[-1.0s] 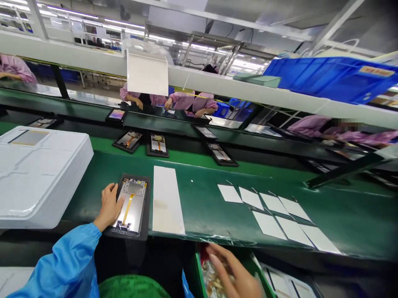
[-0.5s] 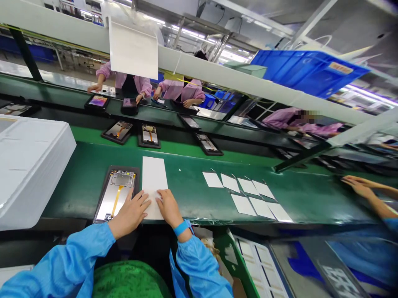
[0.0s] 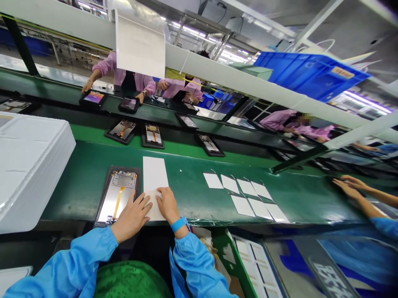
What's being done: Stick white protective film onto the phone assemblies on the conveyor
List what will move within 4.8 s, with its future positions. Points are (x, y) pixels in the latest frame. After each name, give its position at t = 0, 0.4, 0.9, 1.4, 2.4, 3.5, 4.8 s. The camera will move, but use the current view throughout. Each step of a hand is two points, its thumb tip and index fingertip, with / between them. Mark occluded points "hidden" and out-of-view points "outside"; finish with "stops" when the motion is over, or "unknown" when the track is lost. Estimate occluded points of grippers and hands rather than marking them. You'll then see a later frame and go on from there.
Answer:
flat white rectangular piece with wire: (213, 180) (213, 180) (213, 180) (213, 180) (213, 180) (213, 180) (178, 192)
left hand: (150, 217)/(154, 204) (150, 216)/(154, 204) (149, 216)/(154, 204) (150, 217)/(154, 204) (103, 199)/(115, 190) (109, 195)/(117, 187) (133, 210)/(130, 191)
right hand: (159, 196)/(156, 191) (159, 197)/(156, 192) (160, 200)/(155, 195) (158, 197)/(155, 194) (120, 181)/(124, 178) (151, 189)/(151, 186) (175, 197)/(175, 184)

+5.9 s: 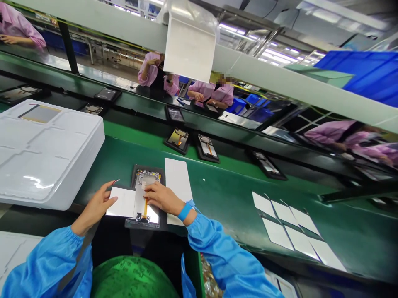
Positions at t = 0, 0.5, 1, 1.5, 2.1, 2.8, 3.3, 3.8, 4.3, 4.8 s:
black phone assembly with orange ribbon: (147, 197) (147, 197) (147, 197) (147, 197) (147, 197) (145, 196) (148, 199) (159, 164) (168, 137) (168, 137)
black phone assembly with orange ribbon: (178, 139) (178, 139) (178, 139) (178, 139) (178, 139) (178, 139) (178, 139) (178, 139) (216, 143) (167, 161)
flat white rectangular piece with wire: (122, 202) (140, 203) (148, 202) (148, 202) (148, 202) (147, 204) (151, 205) (161, 166) (168, 139) (168, 139)
left hand: (120, 196)/(117, 182) (137, 197)/(132, 182) (144, 198)/(138, 187) (143, 198)/(139, 186) (142, 198)/(139, 187) (137, 198)/(130, 184) (142, 194)/(134, 179) unknown
right hand: (147, 202)/(143, 200) (154, 189)/(153, 192) (171, 194)/(168, 195) (164, 201)/(161, 202) (158, 207)/(153, 205) (158, 208)/(152, 204) (162, 213)/(161, 198) (218, 167)/(218, 162) (215, 160)/(216, 156) (207, 204)/(202, 196)

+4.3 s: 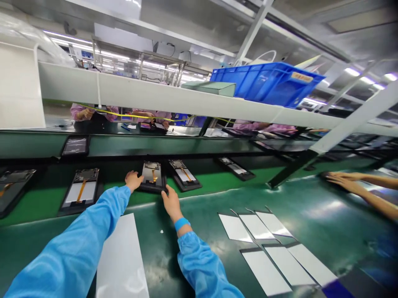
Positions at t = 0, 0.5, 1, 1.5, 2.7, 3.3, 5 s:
black phone assembly with orange ribbon: (152, 175) (63, 249) outside stops
left hand: (145, 177)/(141, 175) (28, 283)/(30, 250) outside outside outside outside unknown
right hand: (163, 192)/(164, 185) outside/(140, 291) outside outside (32, 276)/(37, 266) (34, 275)/(34, 266) (51, 276)/(46, 275)

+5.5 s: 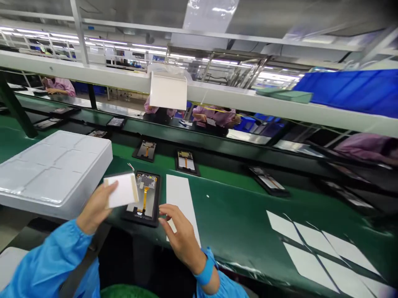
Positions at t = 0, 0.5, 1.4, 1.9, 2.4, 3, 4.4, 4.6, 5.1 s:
flat white rectangular piece with wire: (121, 190) (153, 224) (162, 232) (181, 261) (192, 267) (151, 241) (143, 197) stops
tan adhesive backing strip: (135, 188) (166, 224) (156, 239) (184, 244) hidden hidden hidden hidden hidden
left hand: (126, 189)/(127, 187) (157, 215)/(157, 207) (161, 218)/(162, 207) (172, 231)/(185, 234) (183, 236)/(197, 239) (141, 224)/(147, 221) (141, 188)/(137, 184) stops
right hand: (164, 219)/(159, 212) (174, 247)/(166, 245) (158, 257)/(148, 250) (205, 258)/(201, 257) outside/(234, 297) (158, 237)/(154, 225) (160, 187)/(160, 184) (159, 187)/(159, 185) (154, 196)/(151, 195)

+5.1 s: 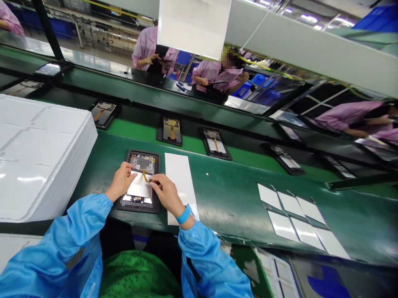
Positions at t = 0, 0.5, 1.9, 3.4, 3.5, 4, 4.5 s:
black phone assembly with orange ribbon: (139, 180) (139, 180) (154, 125) (172, 128) stops
black phone assembly with orange ribbon: (171, 131) (171, 131) (171, 131) (196, 149) (187, 166) (145, 184) (143, 182)
flat white rectangular piece with wire: (140, 185) (140, 185) (154, 126) (172, 131) stops
left hand: (137, 174)/(132, 169) (134, 174)/(134, 170) (152, 119)/(144, 114) (185, 141)/(177, 146) (173, 154)/(164, 161) (133, 179)/(127, 173) (170, 218)/(175, 206)
right hand: (154, 183)/(150, 182) (149, 191)/(144, 187) (219, 147)/(216, 143) (199, 169)/(203, 156) (195, 193)/(200, 173) (202, 227)/(197, 220) (179, 200)/(176, 194)

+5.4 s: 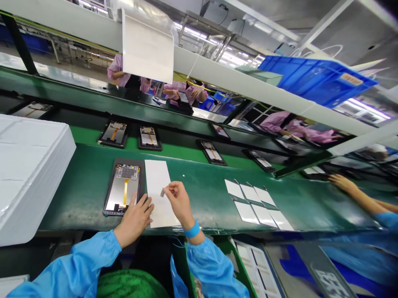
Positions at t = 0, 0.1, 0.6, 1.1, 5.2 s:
small gray adhesive patch: (163, 192) (155, 185) (124, 177) (123, 175) hidden
left hand: (152, 219)/(156, 207) (149, 217)/(155, 205) (111, 192)/(120, 184) (118, 186)/(124, 180) outside
right hand: (165, 189)/(168, 188) (157, 182)/(161, 179) (127, 174)/(131, 172) (127, 174)/(129, 172) (158, 255)/(154, 255)

